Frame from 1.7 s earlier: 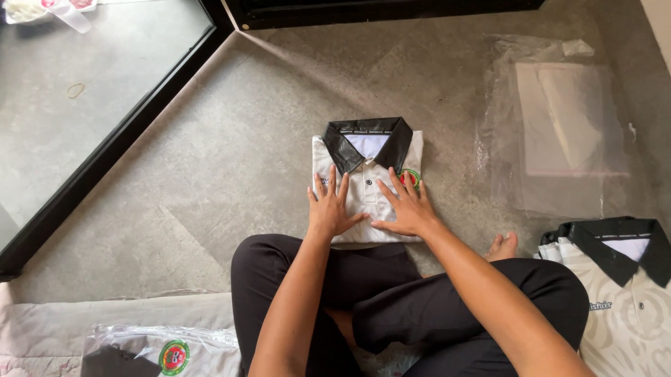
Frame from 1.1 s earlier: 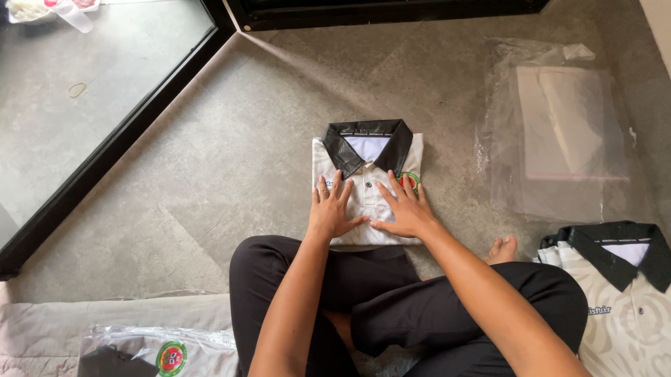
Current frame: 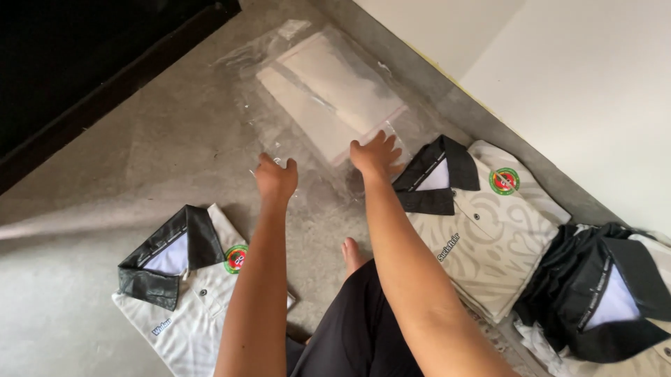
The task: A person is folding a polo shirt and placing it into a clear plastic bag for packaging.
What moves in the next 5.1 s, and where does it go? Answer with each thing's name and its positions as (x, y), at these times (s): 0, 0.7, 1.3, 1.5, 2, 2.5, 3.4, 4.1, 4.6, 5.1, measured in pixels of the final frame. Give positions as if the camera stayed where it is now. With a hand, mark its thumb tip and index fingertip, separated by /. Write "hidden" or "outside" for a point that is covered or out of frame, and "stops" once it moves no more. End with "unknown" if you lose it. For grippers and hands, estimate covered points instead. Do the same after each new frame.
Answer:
clear plastic bag: (320, 131) (311, 135) (271, 146) (237, 163) (196, 269) (178, 280) (178, 281) (155, 303) (137, 328) (120, 359)
left hand: (292, 163)/(273, 162) (267, 161)/(267, 163) (226, 178)/(233, 180) (194, 207)/(200, 209) (134, 319)/(139, 319) (142, 326)/(137, 338) (76, 271)/(81, 266) (207, 329)/(188, 321) (199, 341)/(181, 322) (177, 351)/(152, 343)
right hand: (358, 143)/(383, 135) (368, 139)/(386, 137) (349, 136)/(351, 136) (312, 149)/(316, 151) (242, 218)/(245, 221) (241, 236)/(242, 218) (218, 373)/(195, 371) (227, 278)/(221, 261) (220, 308)/(221, 292) (218, 305)/(218, 292)

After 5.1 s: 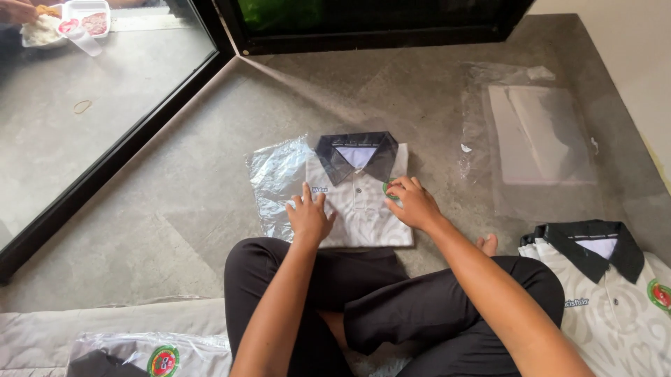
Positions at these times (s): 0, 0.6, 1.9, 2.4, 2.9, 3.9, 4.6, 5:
white polo shirt with black collar: (359, 192) (359, 192) (361, 195) (391, 185) (402, 187) (402, 192) (398, 191) (396, 191)
clear plastic bag: (309, 188) (263, 187) (250, 187) (253, 188) (260, 191) stops
left hand: (334, 214)/(321, 198) (321, 213)/(307, 189) (306, 220)/(301, 196) (315, 214)/(301, 198) (323, 222)/(309, 199) (341, 200)/(334, 185) (371, 213)/(376, 192) (365, 214)/(370, 196)
right hand: (388, 203)/(389, 196) (380, 212)/(378, 194) (365, 228)/(340, 204) (359, 202)/(367, 173) (361, 193)/(381, 171) (383, 157)/(392, 156) (392, 151)/(393, 143) (394, 157)/(390, 147)

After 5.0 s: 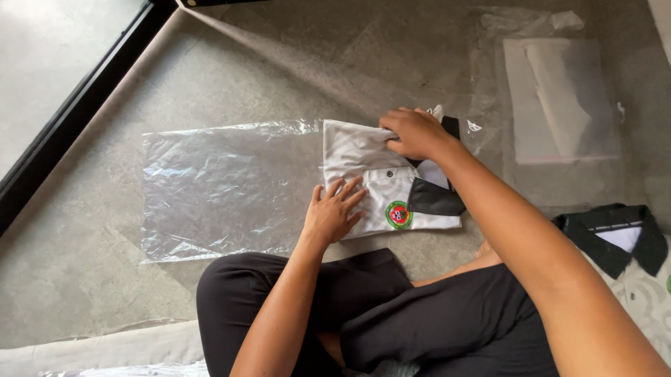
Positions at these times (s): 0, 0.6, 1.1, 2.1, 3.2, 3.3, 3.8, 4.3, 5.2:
white polo shirt with black collar: (391, 176) (395, 202) (397, 204) (396, 205) (394, 203) (394, 204) (396, 194) (388, 214) (391, 203)
clear plastic bag: (236, 190) (233, 221) (231, 221) (228, 221) (228, 221) (228, 221) (228, 221) (228, 221) (231, 213)
left hand: (359, 214)/(364, 192) (359, 226)/(349, 213) (359, 237)/(352, 211) (367, 234)/(359, 195) (351, 231)/(354, 215) (350, 225)/(351, 218) (346, 199)/(341, 192) (341, 192)/(334, 195) (285, 227)/(285, 210)
right hand: (391, 144)/(386, 130) (402, 225)/(392, 211) (404, 232)/(399, 223) (389, 206)/(391, 174) (401, 249)/(385, 197) (402, 251)/(384, 198) (419, 208)/(393, 176) (408, 212)/(375, 209) (414, 214)/(386, 199)

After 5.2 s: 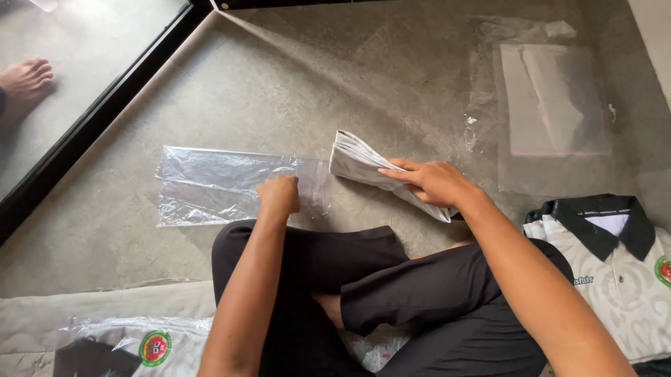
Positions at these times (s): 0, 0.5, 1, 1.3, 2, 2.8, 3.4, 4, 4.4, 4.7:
white polo shirt with black collar: (390, 176) (378, 180) (369, 188) (367, 185) (395, 161) (379, 169) (371, 179) (376, 172) stops
clear plastic bag: (244, 188) (244, 190) (239, 182) (237, 173) (239, 160) (249, 172) (249, 163) (254, 167) (268, 165) (265, 160)
left hand: (293, 206)/(294, 190) (288, 183)/(292, 178) (280, 132)/(286, 131) (294, 121)/(292, 99) (320, 167)/(315, 159) (307, 156)/(305, 157) (316, 159)/(316, 160) (328, 161)/(328, 159) (325, 159)/(329, 150) (317, 150)/(315, 139)
right hand: (412, 187)/(385, 172) (402, 192)/(377, 181) (387, 195)/(364, 191) (384, 195)/(363, 194) (418, 179)/(392, 162) (400, 188)/(375, 174) (391, 189)/(370, 185) (395, 186)/(371, 173) (390, 178)/(374, 175) (388, 183)/(371, 181)

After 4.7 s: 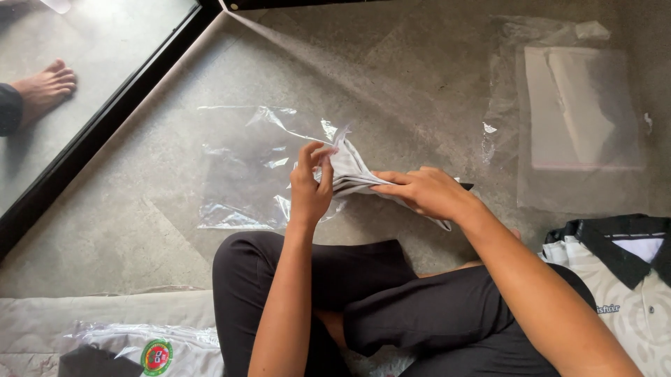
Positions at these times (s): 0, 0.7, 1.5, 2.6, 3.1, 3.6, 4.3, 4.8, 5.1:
white polo shirt with black collar: (383, 183) (382, 177) (372, 177) (360, 188) (364, 193) (365, 191) (364, 189) (373, 192) (374, 192)
clear plastic bag: (273, 170) (292, 137) (307, 162) (327, 180) (337, 183) (340, 184) stops
left hand: (326, 160)/(325, 149) (363, 174)/(368, 171) (384, 178)/(388, 175) (427, 191)/(429, 183) (460, 217)/(466, 214) (460, 218)/(463, 215) (455, 217)/(458, 214) (452, 218)/(453, 213) (448, 218)/(446, 213)
right hand: (400, 195)/(382, 192) (403, 194)/(385, 182) (398, 195)/(393, 192) (397, 204)/(365, 194) (395, 206)/(353, 197) (396, 213)/(354, 197) (377, 219)/(358, 195) (382, 198)/(383, 165) (378, 204)/(368, 173)

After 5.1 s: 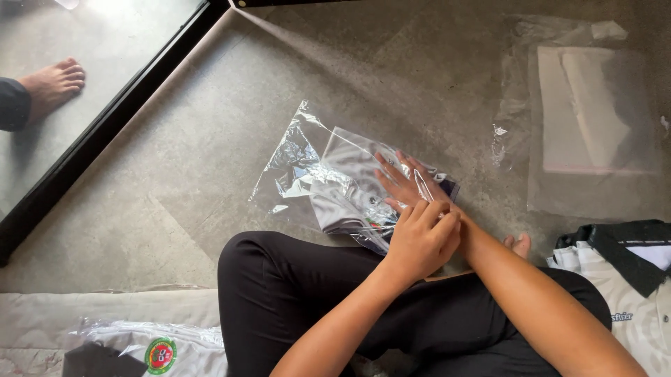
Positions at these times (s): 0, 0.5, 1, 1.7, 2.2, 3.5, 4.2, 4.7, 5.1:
white polo shirt with black collar: (382, 192) (380, 195) (383, 196) (388, 201) (388, 183) (381, 175) (372, 168) (375, 165) (377, 159)
clear plastic bag: (351, 180) (353, 187) (354, 185) (359, 192) (370, 170) (375, 156) (360, 150) (368, 145) (372, 136)
left hand: (459, 221)/(457, 216) (449, 219)/(446, 208) (370, 213)/(355, 214) (366, 220)/(337, 197) (377, 195)/(353, 177) (372, 206)/(374, 194) (376, 202)/(369, 198) (385, 200)/(383, 188) (381, 196)/(385, 183)
right hand: (386, 204)/(376, 173) (382, 224)/(369, 195) (409, 199)/(404, 176) (439, 166)/(436, 162) (435, 174)/(438, 166) (361, 238)/(365, 212) (339, 180)/(338, 156) (338, 182)/(336, 150) (337, 171)/(349, 144)

